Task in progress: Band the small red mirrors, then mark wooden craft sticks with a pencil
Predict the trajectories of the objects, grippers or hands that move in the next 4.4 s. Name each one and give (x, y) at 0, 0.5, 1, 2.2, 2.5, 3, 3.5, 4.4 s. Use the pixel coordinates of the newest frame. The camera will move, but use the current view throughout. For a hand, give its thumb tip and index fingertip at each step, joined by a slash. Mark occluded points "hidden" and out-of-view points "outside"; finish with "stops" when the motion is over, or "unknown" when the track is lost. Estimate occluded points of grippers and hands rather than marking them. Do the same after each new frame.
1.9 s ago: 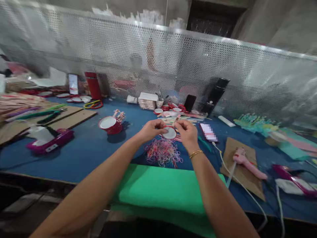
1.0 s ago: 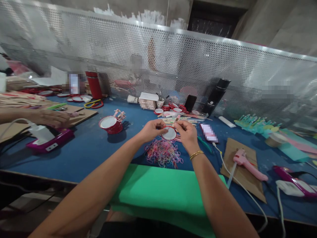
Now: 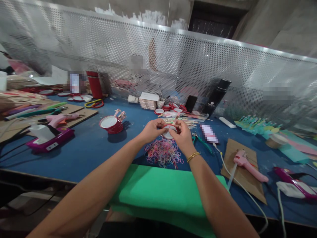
left hand: (170, 130)/(166, 128) (172, 131)/(168, 128) (173, 135)/(172, 125) (173, 134)/(171, 126) (173, 132)/(171, 124) (172, 131)/(169, 124) (171, 132)/(169, 125) (168, 128)/(166, 121)

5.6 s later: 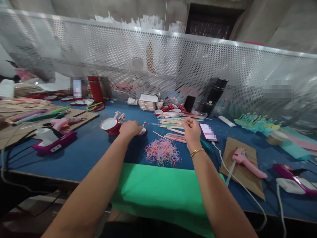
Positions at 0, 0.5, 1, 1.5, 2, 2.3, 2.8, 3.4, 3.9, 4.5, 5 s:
teal-handled cutting pliers: (205, 145) (205, 145) (205, 145) (205, 145) (195, 138) (192, 139) (198, 134) (177, 134) (175, 134) stops
thin wooden stick: (161, 136) (161, 136) (161, 136) (162, 136) (163, 137) (158, 133) (159, 122) (163, 118) (164, 120) (167, 123) (167, 124)
left hand: (142, 127)/(138, 127) (153, 120)/(152, 125) (158, 125)/(157, 130) (153, 133)/(156, 132) (154, 135)/(155, 135) (150, 130)/(151, 130) (154, 124)/(157, 127) (160, 122)/(165, 121) (162, 122)/(165, 124) (164, 125)/(166, 128) (164, 125)/(166, 129)
right hand: (183, 121)/(185, 120) (188, 118)/(186, 124) (193, 117)/(185, 124) (196, 116)/(192, 119) (190, 140)/(198, 138) (187, 144)/(197, 139) (202, 128)/(197, 129) (177, 143)/(174, 128) (175, 143)/(171, 130) (175, 143)/(170, 132) (174, 143)/(169, 133)

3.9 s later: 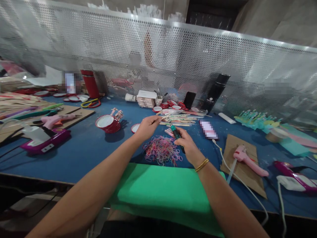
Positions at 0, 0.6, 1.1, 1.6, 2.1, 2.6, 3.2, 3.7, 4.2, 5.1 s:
left hand: (161, 119)/(165, 122) (163, 122)/(166, 126) (163, 122)/(165, 126) (163, 123)/(165, 126) (166, 126)/(165, 126) (166, 125)/(165, 126) (166, 124)/(167, 126) (166, 123)/(167, 125) (165, 123)/(166, 125) (164, 123)/(164, 129)
right hand: (175, 141)/(171, 127) (175, 142)/(170, 129) (174, 141)/(169, 131) (174, 141)/(169, 131) (170, 138)/(168, 132) (169, 137)/(170, 136) (169, 138)/(170, 132) (170, 138)/(169, 133) (168, 137)/(170, 130) (169, 138)/(171, 129)

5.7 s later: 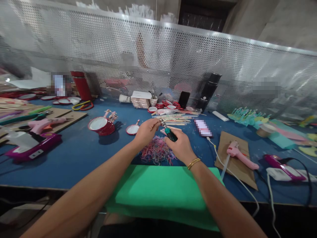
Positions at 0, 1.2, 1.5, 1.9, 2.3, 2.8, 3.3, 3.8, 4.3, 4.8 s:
teal-handled cutting pliers: (170, 134) (183, 129) (191, 136) (200, 141) stops
pink hot glue gun: (236, 152) (236, 152) (236, 152) (236, 152) (236, 152) (236, 152) (236, 152) (236, 152) (235, 150) (253, 132)
thin wooden stick: (162, 121) (157, 121) (162, 124) (162, 124) (162, 125) (163, 126) (168, 130) (163, 127) (164, 130) (164, 131)
left hand: (160, 123)/(159, 129) (158, 121)/(158, 126) (161, 125)/(162, 128) (165, 135)/(165, 138) (166, 134)/(168, 137) (161, 128)/(164, 124) (168, 131)/(170, 131) (166, 126)/(164, 126) (168, 129)/(161, 130) (166, 127)/(161, 129)
right hand: (165, 137)/(164, 131) (178, 133)/(183, 125) (188, 137)/(194, 134) (169, 136)/(168, 138) (171, 133)/(170, 137) (178, 127)/(176, 128) (171, 132)/(172, 128) (187, 129)/(188, 126) (236, 155)/(237, 153) (244, 137)/(243, 135)

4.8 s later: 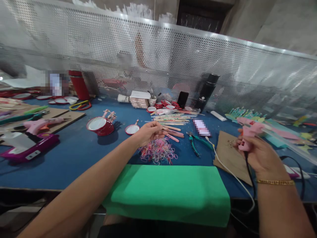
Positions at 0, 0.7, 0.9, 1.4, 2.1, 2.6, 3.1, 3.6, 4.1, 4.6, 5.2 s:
small round red mirror: (132, 130) (132, 130) (132, 130) (132, 130) (132, 130) (132, 130) (132, 130) (132, 130) (132, 131) (170, 139) (164, 146)
pink hot glue gun: (250, 132) (189, 148) (188, 148) (189, 148) (189, 148) (204, 148) (235, 154) stops
thin wooden stick: (163, 131) (167, 134) (166, 135) (166, 135) (166, 134) (166, 133) (164, 135) (143, 117) (141, 114) (151, 121) (156, 130)
left hand: (166, 127)/(160, 129) (165, 137)/(169, 124) (165, 136)/(170, 125) (166, 137)/(170, 125) (165, 137)/(170, 124) (165, 136)/(169, 123) (164, 138)/(167, 123) (144, 119)/(142, 105) (141, 116)/(138, 101) (149, 124)/(150, 108) (151, 129)/(155, 114)
right hand: (242, 136)/(241, 134) (192, 155)/(185, 151) (190, 155)/(184, 152) (191, 154)/(185, 152) (191, 155)/(185, 153) (204, 157)/(197, 152) (237, 158)/(237, 157) (163, 141)/(162, 133) (127, 133)/(136, 126) (170, 148)/(168, 129) (166, 156)/(161, 136)

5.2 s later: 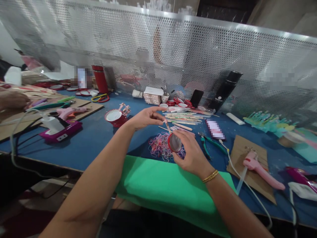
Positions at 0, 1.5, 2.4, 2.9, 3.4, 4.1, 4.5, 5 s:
small round red mirror: (175, 142) (178, 139) (174, 141) (175, 140) (174, 122) (171, 124) (172, 123) (167, 127)
left hand: (163, 124)/(167, 110) (166, 116)/(168, 112) (174, 118)/(170, 121) (173, 116)/(171, 119) (174, 123)/(169, 124) (171, 123)/(170, 121) (172, 133)/(173, 114) (162, 109)/(164, 112)
right hand: (176, 152)/(172, 132) (175, 147)/(178, 130) (173, 147)/(174, 131) (173, 146)/(176, 130) (170, 127)/(177, 111) (177, 121)/(175, 124) (178, 121)/(176, 123) (174, 124)/(171, 127)

